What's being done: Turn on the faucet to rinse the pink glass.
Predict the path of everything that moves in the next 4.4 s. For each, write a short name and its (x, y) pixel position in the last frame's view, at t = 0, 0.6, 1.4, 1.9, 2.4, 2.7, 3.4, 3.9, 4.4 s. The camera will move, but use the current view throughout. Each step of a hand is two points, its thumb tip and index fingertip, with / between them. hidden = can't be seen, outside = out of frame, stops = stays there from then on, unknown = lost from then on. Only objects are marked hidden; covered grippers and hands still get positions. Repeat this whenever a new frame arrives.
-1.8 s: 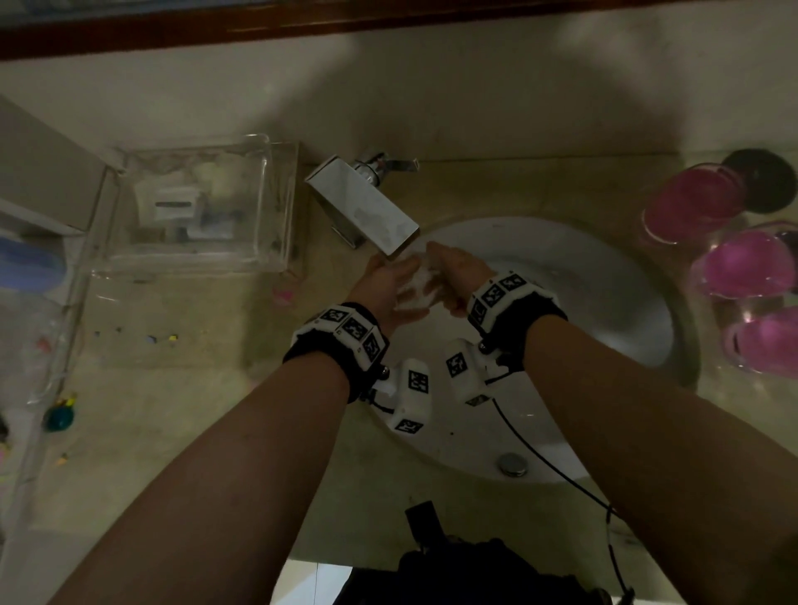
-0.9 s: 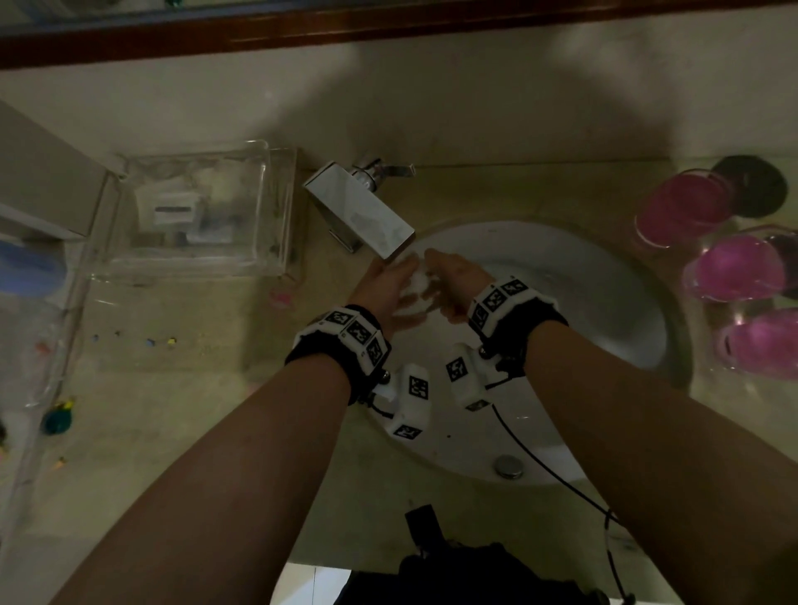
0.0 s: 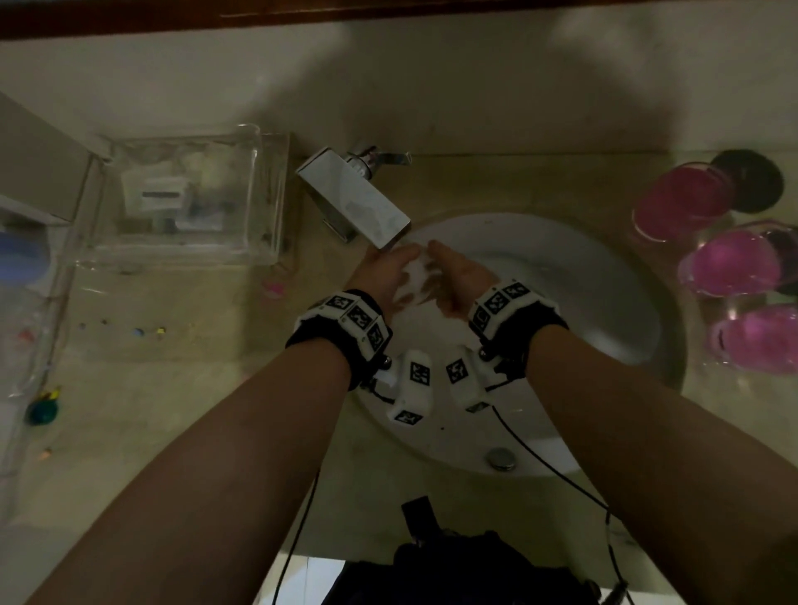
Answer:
clear drinking glass: (415, 276) (415, 281) (437, 271) (436, 270) (435, 275) (437, 274) (431, 276) (428, 287) (417, 271)
left hand: (417, 244)/(413, 246) (407, 251)/(421, 266) (426, 274)/(433, 275) (442, 283)/(440, 288) (445, 290)/(441, 298) (448, 286)/(434, 302) (419, 257)/(416, 253) (409, 242)/(437, 271) (406, 252)/(405, 255)
right hand: (428, 242)/(426, 273) (425, 255)/(427, 260) (456, 258)/(437, 267) (455, 264)/(434, 265) (447, 268)/(429, 276) (454, 271)/(431, 269) (457, 256)/(430, 271) (442, 254)/(444, 257) (412, 237)/(424, 221)

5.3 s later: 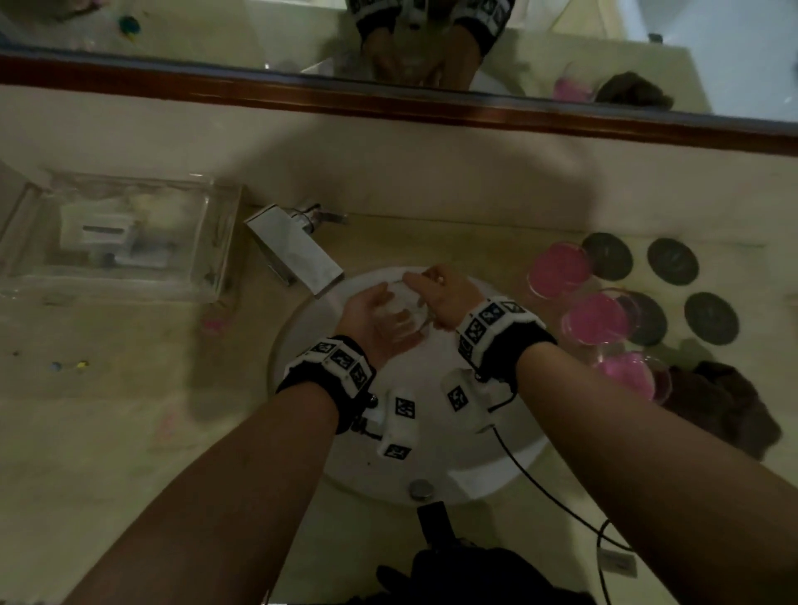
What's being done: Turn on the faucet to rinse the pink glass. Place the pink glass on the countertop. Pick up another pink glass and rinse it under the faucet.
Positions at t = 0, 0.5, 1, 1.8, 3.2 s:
clear drinking glass: (407, 306) (458, 271) (503, 228) (522, 220) hidden
pink-stained drinking glass: (559, 271) (559, 271) (559, 271) (561, 265) (559, 216)
left hand: (388, 286)/(414, 296) (438, 252)/(466, 273) (514, 239)/(502, 199) (536, 248)/(525, 206) (588, 233)/(564, 182)
right hand: (399, 271)/(415, 286) (448, 267)/(461, 249) (555, 240)/(561, 218) (584, 238)/(593, 218) (592, 232)/(598, 214)

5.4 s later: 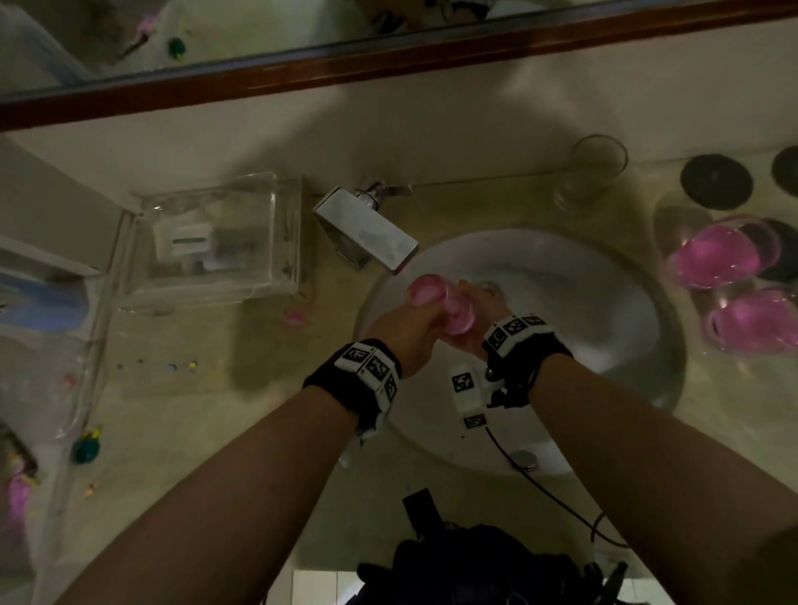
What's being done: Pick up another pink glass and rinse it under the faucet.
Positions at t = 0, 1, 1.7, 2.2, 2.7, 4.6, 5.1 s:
left hand: (444, 324)/(449, 317) (444, 318)/(447, 315) (454, 318)/(458, 316) (460, 315)/(464, 316) (452, 316)/(450, 309) (454, 312)/(456, 314) (463, 314)/(465, 308)
right hand: (454, 296)/(448, 299) (473, 292)/(453, 294) (466, 292)/(455, 292) (464, 298)/(447, 302) (460, 292)/(451, 296) (459, 287)/(446, 289) (443, 281)/(444, 288)

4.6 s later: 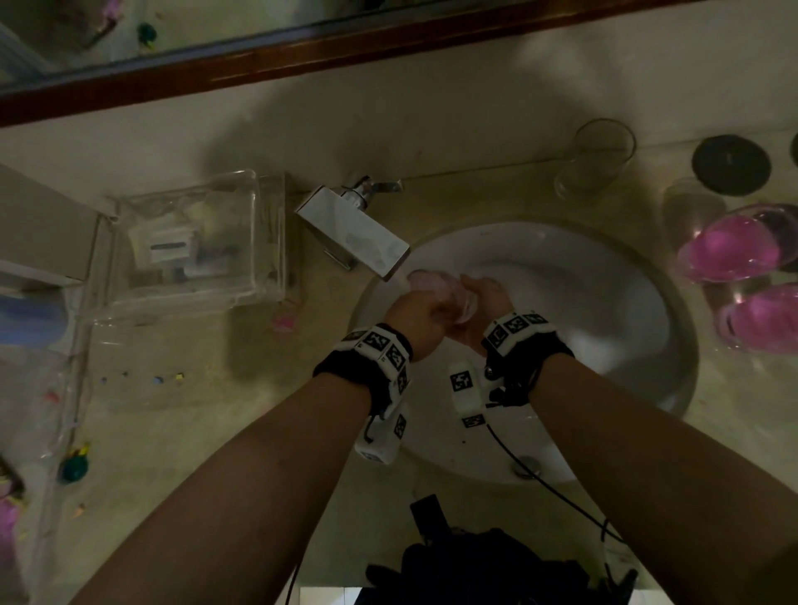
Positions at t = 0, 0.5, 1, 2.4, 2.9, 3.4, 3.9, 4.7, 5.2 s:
left hand: (451, 315)/(453, 316) (460, 318)/(463, 310) (462, 313)/(457, 312) (439, 315)/(429, 298) (434, 306)/(424, 300) (444, 296)/(442, 296) (445, 298)/(435, 293) (448, 301)/(449, 293) (451, 298)/(455, 302)
right hand: (457, 287)/(443, 289) (439, 282)/(441, 288) (453, 275)/(441, 284) (444, 256)/(453, 264) (448, 250)/(459, 250) (418, 279)/(439, 278) (446, 272)/(433, 280) (464, 273)/(437, 286) unknown

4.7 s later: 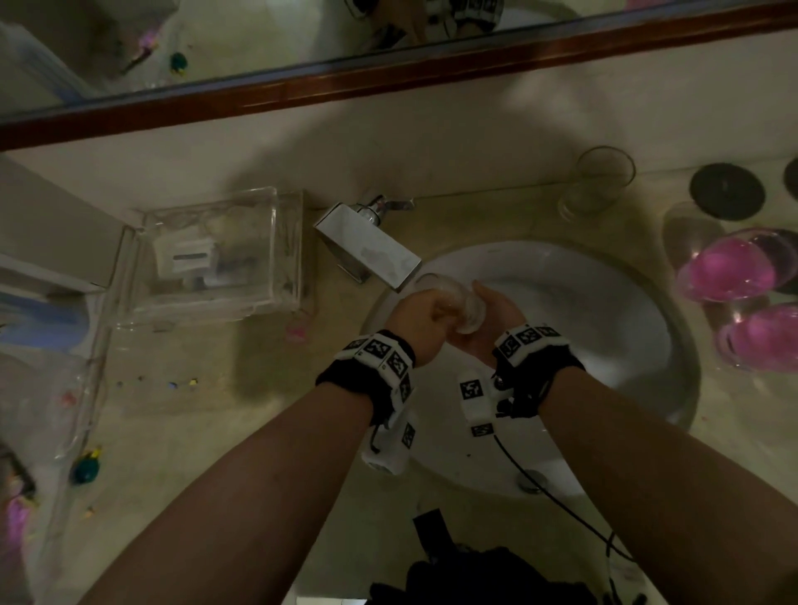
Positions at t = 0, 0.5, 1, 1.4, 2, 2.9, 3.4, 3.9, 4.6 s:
pink-stained drinking glass: (451, 302) (450, 301) (455, 303) (459, 303) (456, 307) (452, 304) (434, 304) (428, 304) (434, 302)
left hand: (456, 314)/(457, 306) (459, 311)/(462, 315) (471, 321)/(480, 319) (472, 320)/(479, 320) (462, 326)/(468, 324) (450, 317)/(449, 323) (439, 318)/(438, 321) (429, 318)/(431, 309) (443, 309)/(443, 313)

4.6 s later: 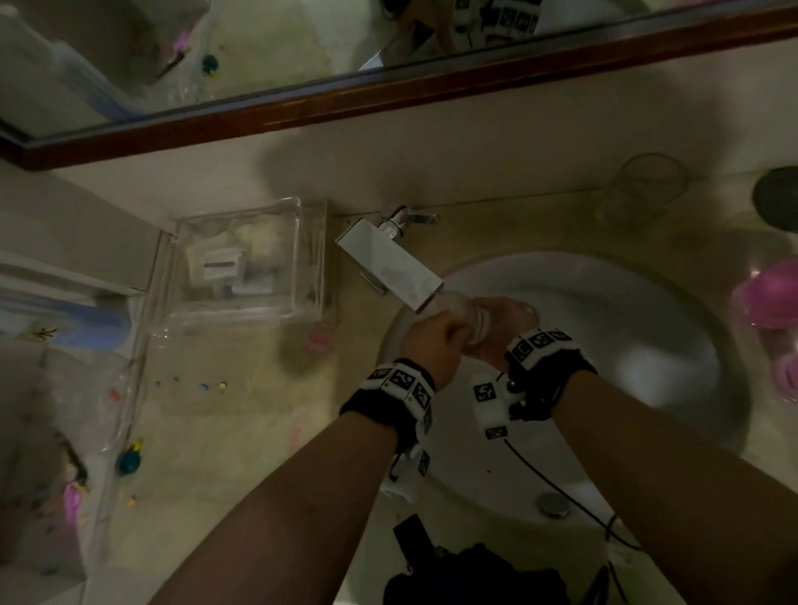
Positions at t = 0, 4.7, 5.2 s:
right hand: (446, 311)/(458, 305) (461, 316)/(471, 311) (469, 321)/(469, 308)

